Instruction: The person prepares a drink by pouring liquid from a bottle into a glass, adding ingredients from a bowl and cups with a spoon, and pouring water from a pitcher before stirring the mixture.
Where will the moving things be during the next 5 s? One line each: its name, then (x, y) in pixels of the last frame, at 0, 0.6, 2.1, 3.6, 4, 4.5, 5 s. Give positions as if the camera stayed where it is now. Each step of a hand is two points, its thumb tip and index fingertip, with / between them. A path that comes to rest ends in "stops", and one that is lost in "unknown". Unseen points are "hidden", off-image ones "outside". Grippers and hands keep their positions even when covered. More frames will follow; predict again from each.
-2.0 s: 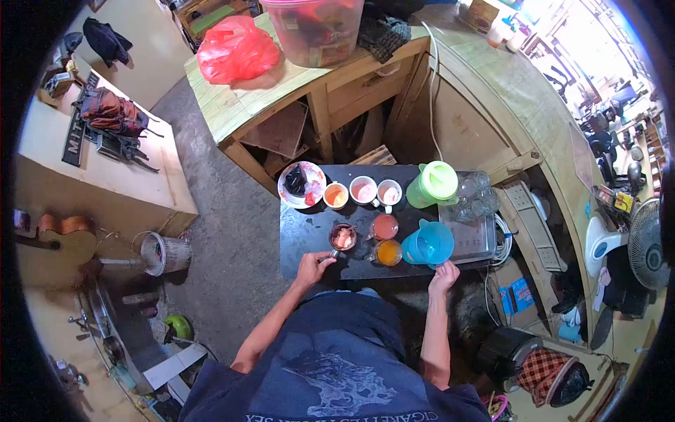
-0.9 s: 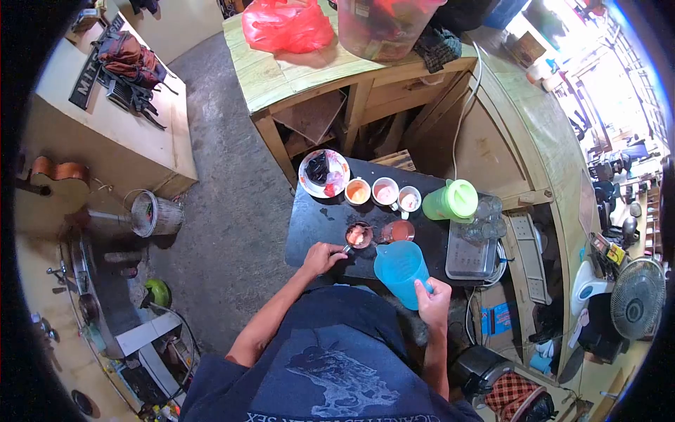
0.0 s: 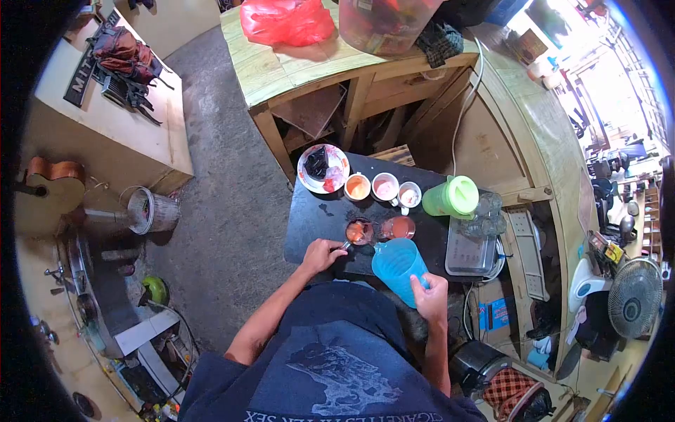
blue plastic pitcher: (400, 269) (400, 271) (402, 271) (423, 268) (464, 264) (447, 249) (444, 248)
right hand: (413, 278)/(420, 291) (413, 280)/(420, 292) (415, 278)/(422, 290) (446, 287)/(450, 303) (479, 291)/(476, 305) (455, 267)/(453, 282) (452, 267)/(451, 268)

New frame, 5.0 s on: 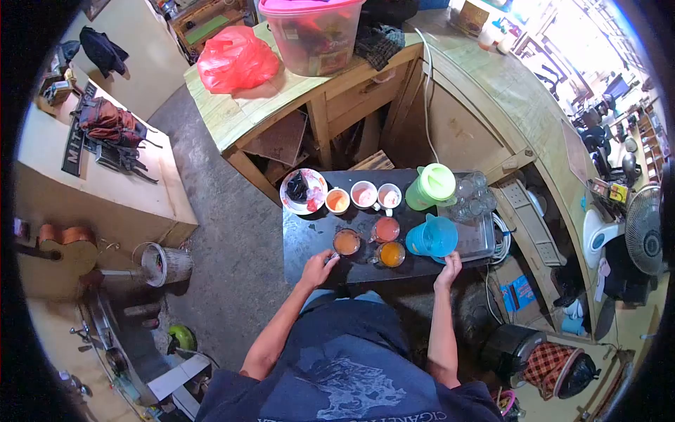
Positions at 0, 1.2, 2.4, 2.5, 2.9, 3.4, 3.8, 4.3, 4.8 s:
right hand: (446, 254)/(446, 256) (349, 247)/(355, 248) (349, 247)/(356, 249) (346, 250)/(353, 252) (348, 247)/(354, 248) (349, 248)/(358, 248) (348, 245)/(356, 247) (349, 245)/(358, 246) (349, 239)/(358, 240)

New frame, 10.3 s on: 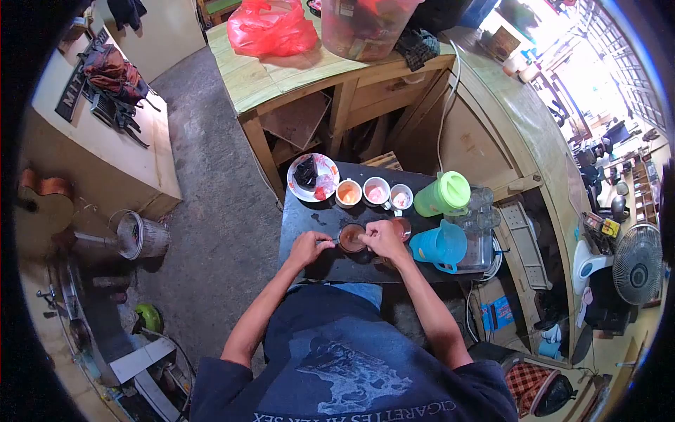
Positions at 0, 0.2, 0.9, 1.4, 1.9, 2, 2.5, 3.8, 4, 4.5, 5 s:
right hand: (361, 238)/(372, 240) (361, 239)/(372, 240) (356, 237)/(363, 240) (353, 235)/(359, 235) (362, 237)/(369, 237) stops

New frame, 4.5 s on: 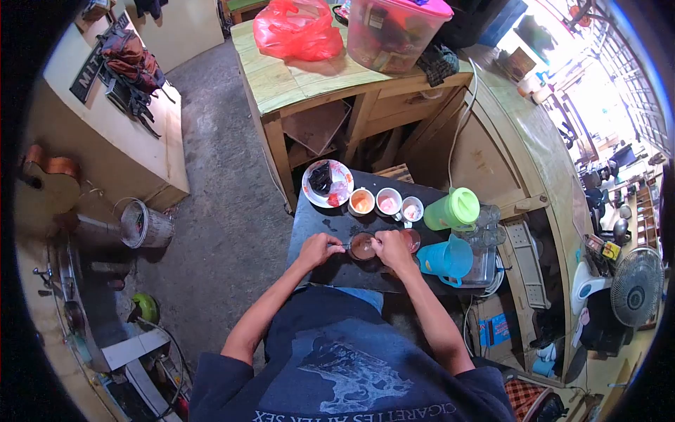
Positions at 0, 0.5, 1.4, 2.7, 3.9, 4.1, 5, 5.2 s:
right hand: (373, 241)/(378, 242) (373, 247)/(380, 247) (372, 233)/(378, 242) (372, 244)/(377, 246) (374, 249)/(378, 250) (363, 248)/(366, 250) stops

